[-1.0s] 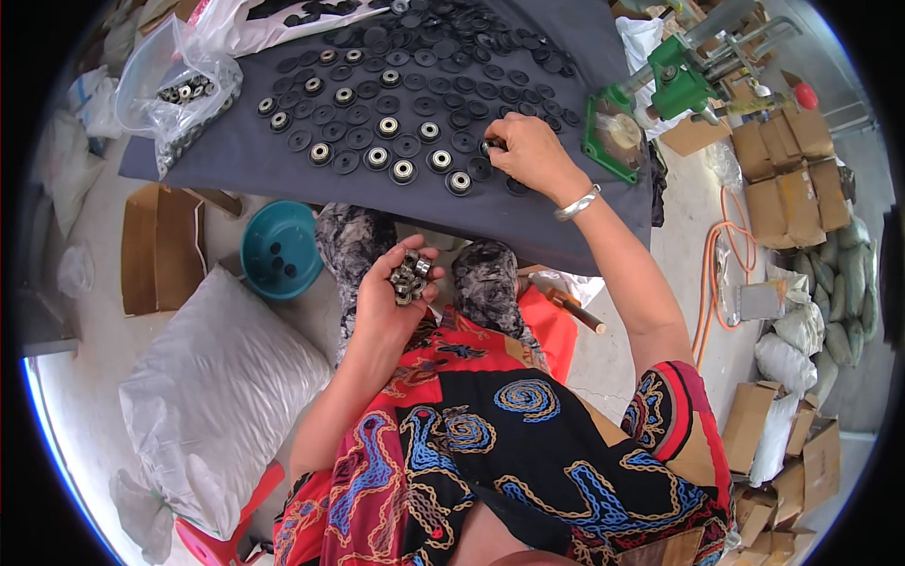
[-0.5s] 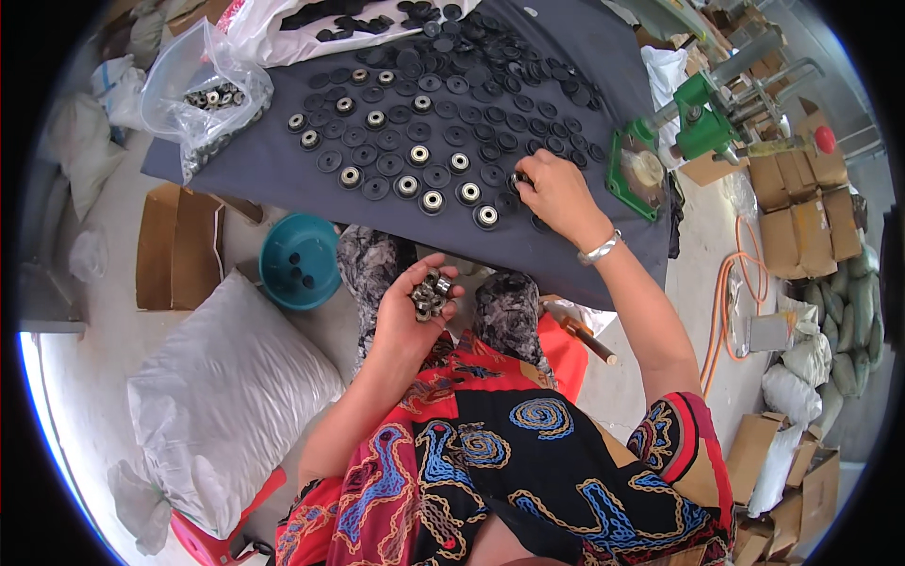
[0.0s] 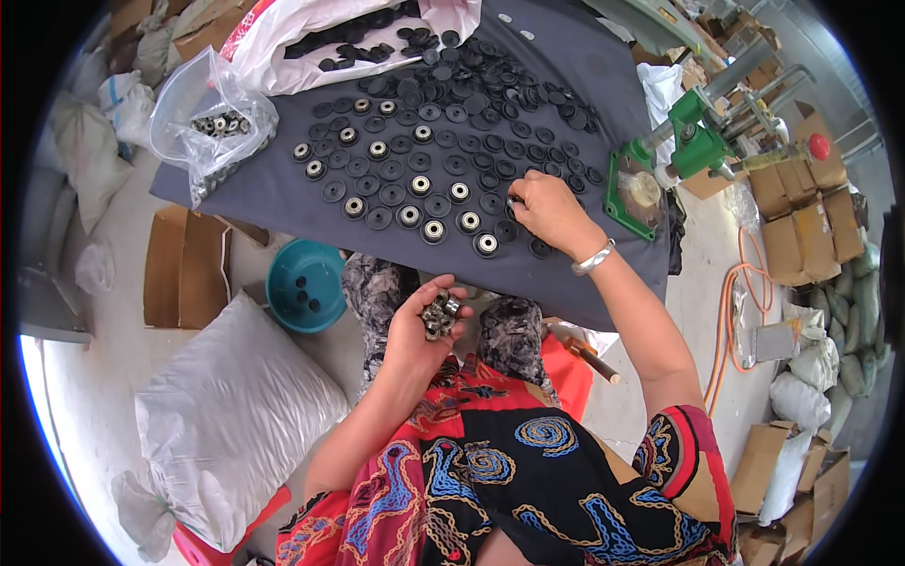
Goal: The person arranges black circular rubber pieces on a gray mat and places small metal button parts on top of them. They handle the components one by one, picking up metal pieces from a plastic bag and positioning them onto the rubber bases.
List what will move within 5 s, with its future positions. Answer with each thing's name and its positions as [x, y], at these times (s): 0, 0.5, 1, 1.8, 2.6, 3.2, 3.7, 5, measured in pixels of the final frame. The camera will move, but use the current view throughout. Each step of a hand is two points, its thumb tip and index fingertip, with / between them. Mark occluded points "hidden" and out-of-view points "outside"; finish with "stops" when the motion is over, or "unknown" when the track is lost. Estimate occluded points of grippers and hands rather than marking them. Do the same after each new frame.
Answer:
handful of small metal parts: [440, 316] [432, 314] [444, 320] [441, 318] [454, 316] [462, 328] stops
round metal button part: [513, 202] [528, 192] [526, 204] [520, 203] stops
round metal button part: hidden hidden hidden hidden hidden [555, 264] [554, 231] [533, 220]
left hand: [431, 288]/[446, 279] [419, 287]/[439, 277] [433, 294]/[450, 284] [431, 291]/[448, 280] [441, 289]/[463, 282] [457, 298]/[476, 292] [447, 297]/[471, 291] [455, 296]/[480, 289]
right hand: [517, 204]/[519, 199] [529, 197]/[528, 185] [529, 210]/[526, 197] [523, 207]/[521, 198] [476, 285]/[477, 276] [557, 263]/[561, 257] [554, 239]/[553, 224] [486, 327]/[486, 314]

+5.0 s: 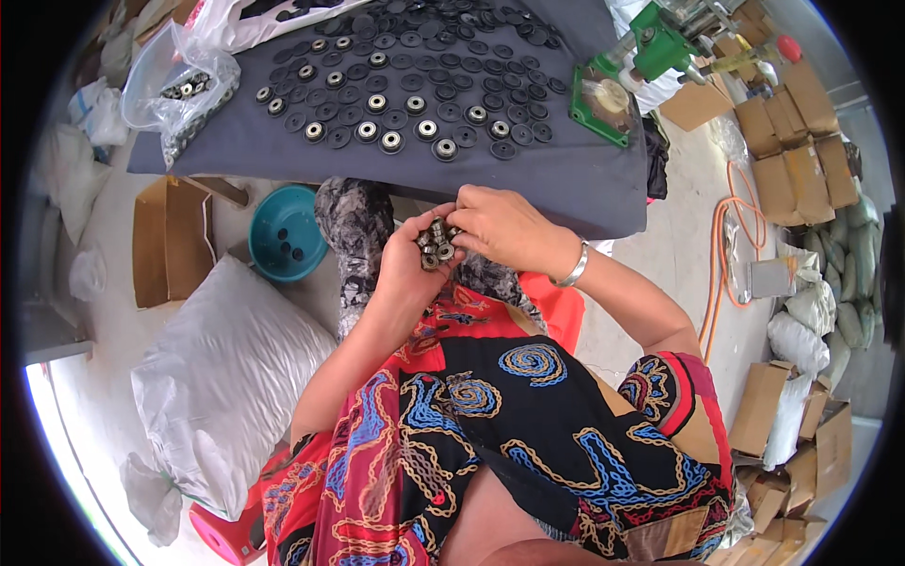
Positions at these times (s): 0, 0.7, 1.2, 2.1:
round metal button part: hidden [542, 172] [548, 150] hidden
right hand: [460, 242]/[459, 228] [545, 176]/[549, 173] [549, 154]/[548, 145] [538, 113]/[541, 111]

